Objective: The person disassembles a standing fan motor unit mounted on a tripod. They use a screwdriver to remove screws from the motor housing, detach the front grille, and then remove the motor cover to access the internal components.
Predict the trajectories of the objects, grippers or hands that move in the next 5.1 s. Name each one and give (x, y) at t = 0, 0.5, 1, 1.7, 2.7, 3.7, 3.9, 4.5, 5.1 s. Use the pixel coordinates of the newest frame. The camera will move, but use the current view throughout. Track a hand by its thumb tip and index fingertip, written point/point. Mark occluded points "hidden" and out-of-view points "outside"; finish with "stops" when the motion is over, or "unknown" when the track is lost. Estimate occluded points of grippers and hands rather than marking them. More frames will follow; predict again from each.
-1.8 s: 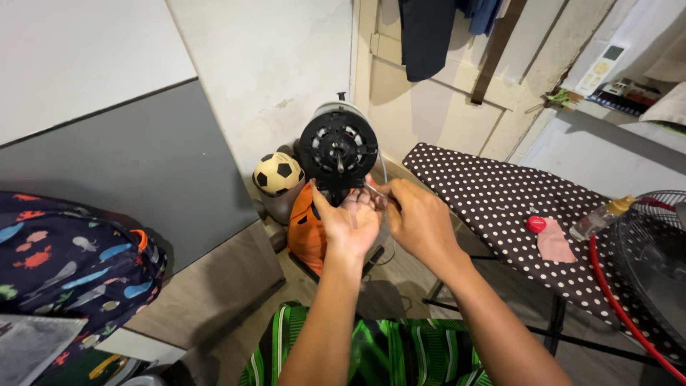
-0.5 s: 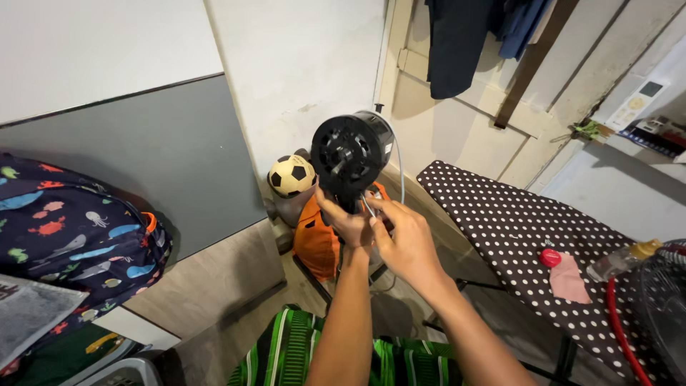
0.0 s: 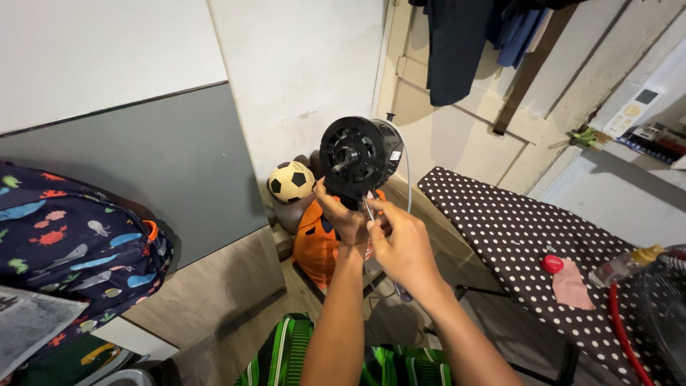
black standing fan motor unit on stand: (367, 153) (363, 152) (358, 155) (356, 153) (357, 158) (357, 168) (361, 169) (361, 164) (358, 158)
round black plastic motor cover: (352, 157) (350, 155) (357, 160) (357, 160) (361, 161) (360, 173) (363, 174) (368, 168) (369, 166)
screwdriver with clear handle: (375, 223) (396, 243) (392, 229) (391, 200) (406, 126) (376, 124) (373, 128) (445, 161) (349, 253)
left hand: (371, 189)/(327, 175) (367, 193)/(324, 175) (369, 201)/(324, 181) (364, 190)/(332, 190) (326, 147)/(327, 135) (350, 142)/(338, 142) (348, 144)/(336, 145) (351, 141)/(336, 142) (357, 141)/(340, 143)
right hand: (372, 225)/(370, 201) (387, 183)/(377, 201) (392, 182)/(383, 193) (357, 192)/(389, 197) (353, 159)/(394, 137) (360, 158)/(387, 142) (357, 159)/(387, 141) (402, 177)/(435, 169) (340, 206)/(331, 206)

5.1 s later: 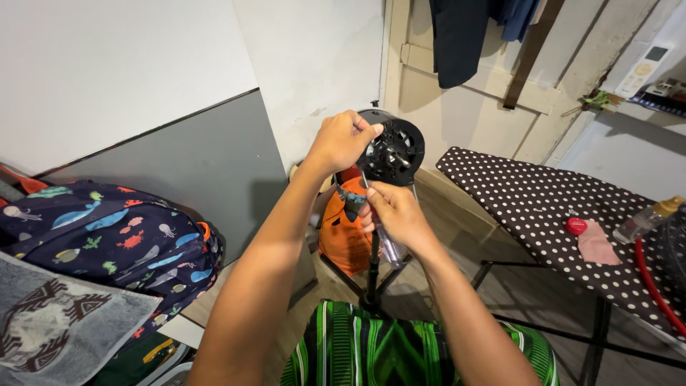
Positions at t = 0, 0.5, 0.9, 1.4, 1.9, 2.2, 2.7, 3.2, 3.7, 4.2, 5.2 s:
screwdriver with clear handle: (383, 231) (386, 227) (388, 226) (379, 211) (401, 224) (403, 209) (388, 210) (383, 203) (385, 206) (387, 212) (419, 212)
left hand: (379, 129)/(363, 134) (378, 131)/(362, 136) (377, 132)/(362, 135) (377, 131)/(362, 135) (377, 130)/(364, 137) (367, 141)/(353, 148) (365, 160)/(354, 165) (364, 161)/(353, 165) (367, 161)/(355, 165) (361, 160)/(354, 164) (361, 166)/(357, 169)
right hand: (370, 190)/(361, 191) (374, 184)/(372, 182) (372, 180)/(370, 178) (372, 189)/(371, 185) (391, 208)/(392, 195) (405, 211)/(404, 201) (388, 212)/(386, 208) (388, 209)/(387, 206) (385, 206)/(387, 202) (388, 213)/(391, 209) (407, 180)/(409, 180)

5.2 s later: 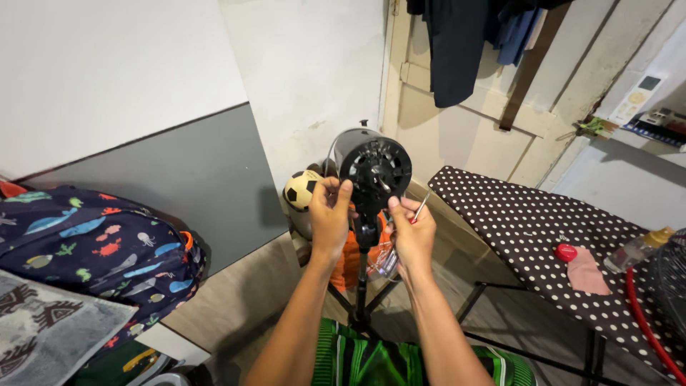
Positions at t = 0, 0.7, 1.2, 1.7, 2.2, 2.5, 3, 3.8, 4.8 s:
black standing fan motor unit on stand: (369, 165) (369, 166) (370, 167) (378, 164) (382, 162) (382, 163) (382, 162) (369, 163) (387, 170)
round black plastic motor cover: (376, 173) (376, 177) (508, 158) (514, 203) (522, 208) stops
screwdriver with clear handle: (405, 234) (421, 239) (529, 235) (546, 205) (544, 213) (547, 214) (610, 215) hidden hidden
left hand: (346, 184)/(343, 187) (353, 197)/(347, 190) (339, 187)/(327, 174) (397, 205)/(339, 152) (402, 203)/(343, 153) (401, 204)/(345, 153) (401, 204)/(344, 153) (384, 206)/(366, 182) (415, 209)/(402, 199)
right hand: (394, 200)/(396, 200) (398, 212)/(404, 209) (512, 199)/(520, 203) (528, 223)/(537, 217) (522, 233)/(531, 228) (525, 234)/(535, 230) (606, 216)/(582, 219) (617, 265)/(620, 261) (534, 239)/(537, 230)

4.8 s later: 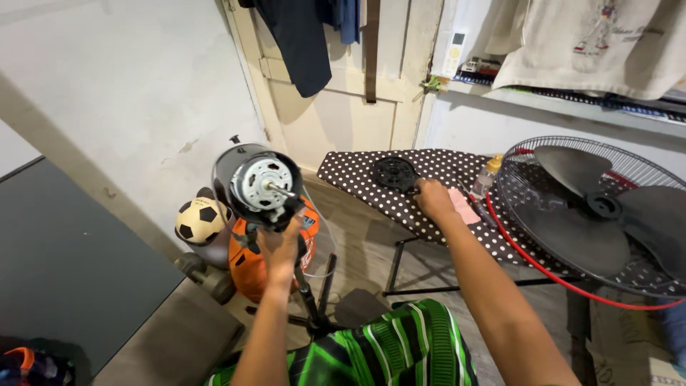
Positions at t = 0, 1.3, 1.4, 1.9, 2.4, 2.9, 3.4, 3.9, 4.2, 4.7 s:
left hand: (300, 214)/(287, 206) (306, 209)/(286, 204) (304, 211)/(286, 207) (299, 212)/(290, 203) (299, 214)/(288, 209) (307, 216)/(296, 214) (294, 221)/(286, 217) (299, 216)/(289, 213) (247, 221)/(271, 195) (244, 208)/(263, 190)
right hand: (417, 197)/(417, 188) (453, 178)/(456, 180) (462, 180)/(464, 179) (459, 215)/(467, 216) (500, 170)/(515, 148) (501, 168)/(513, 156) (452, 191)/(466, 181) (428, 203)/(442, 187) (292, 203)/(303, 177) (281, 202)/(301, 200)

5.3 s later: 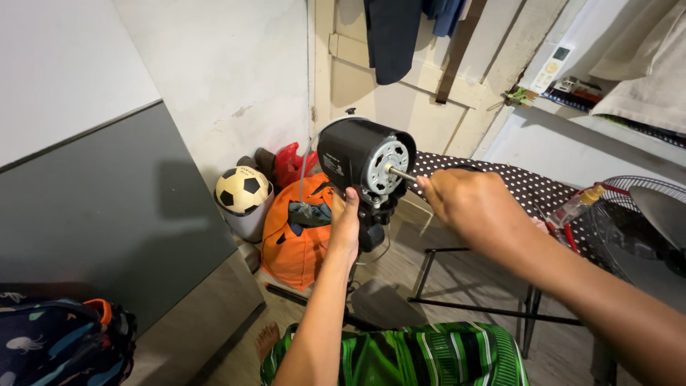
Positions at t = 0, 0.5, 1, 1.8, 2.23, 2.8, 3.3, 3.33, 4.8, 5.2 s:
black standing fan motor unit on stand: (366, 161) (370, 162) (373, 161) (371, 162) (372, 163) (370, 162) (370, 162) (370, 163) (393, 163) (393, 163)
small red grease jar: (520, 218) (520, 218) (520, 218) (520, 218) (520, 218) (520, 218) (520, 218) (520, 218) (464, 269) (470, 277)
small red jar lid: (520, 215) (520, 215) (520, 215) (520, 215) (520, 215) (520, 215) (520, 215) (520, 215) (480, 268) (491, 278)
left hand: (350, 191)/(351, 170) (352, 192)/(352, 170) (354, 193)/(352, 170) (351, 191)/(354, 171) (350, 191)/(342, 165) (348, 190)/(334, 166) (348, 190)/(331, 171) (348, 190)/(333, 170) (511, 274)/(509, 261) (532, 297)/(526, 268)
right hand: (419, 188)/(446, 197) (427, 199)/(445, 202) (425, 201)/(440, 200) (417, 193)/(445, 202) (416, 197)/(441, 205) (413, 191)/(441, 201) (417, 190)/(443, 201) (418, 191)/(444, 202) (523, 282)/(522, 261) (538, 283)/(519, 273)

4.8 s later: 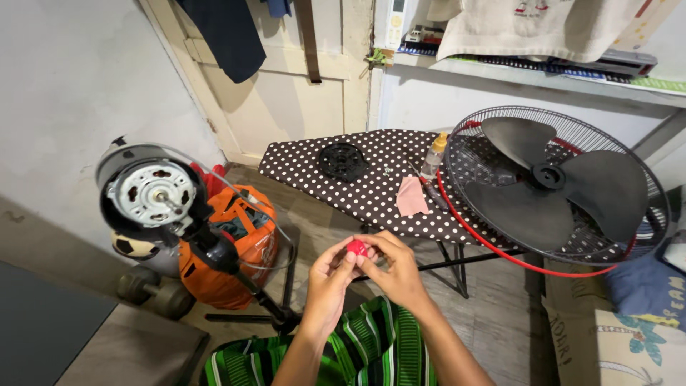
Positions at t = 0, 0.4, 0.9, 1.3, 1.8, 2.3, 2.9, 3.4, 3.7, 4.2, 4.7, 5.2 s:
small red grease jar: (356, 249) (354, 263) (342, 257) (334, 255) (333, 247) (326, 238) (322, 238) (304, 236) (296, 239) (287, 243) (267, 259) (255, 257)
small red jar lid: (360, 247) (360, 260) (348, 254) (340, 252) (340, 244) (333, 232) (334, 237) (378, 193) (378, 188) (359, 197) stops
left hand: (350, 254)/(355, 239) (362, 273)/(352, 246) (351, 263)/(341, 240) (344, 257)/(338, 240) (332, 248)/(348, 242) (326, 234)/(343, 238) (315, 230)/(343, 233) (298, 236)/(320, 222) (281, 234)/(311, 233) (280, 233)/(305, 240) (266, 242)/(289, 245) (265, 253)/(274, 239)
right hand: (360, 259)/(357, 238) (369, 256)/(359, 250) (357, 255)/(350, 240) (350, 251)/(342, 246) (342, 251)/(342, 240) (338, 237)/(342, 225) (344, 248)/(337, 221) (377, 201)/(381, 181) (377, 195)/(382, 183) (330, 246)/(327, 213) (297, 276)/(284, 246) (292, 272)/(280, 251)

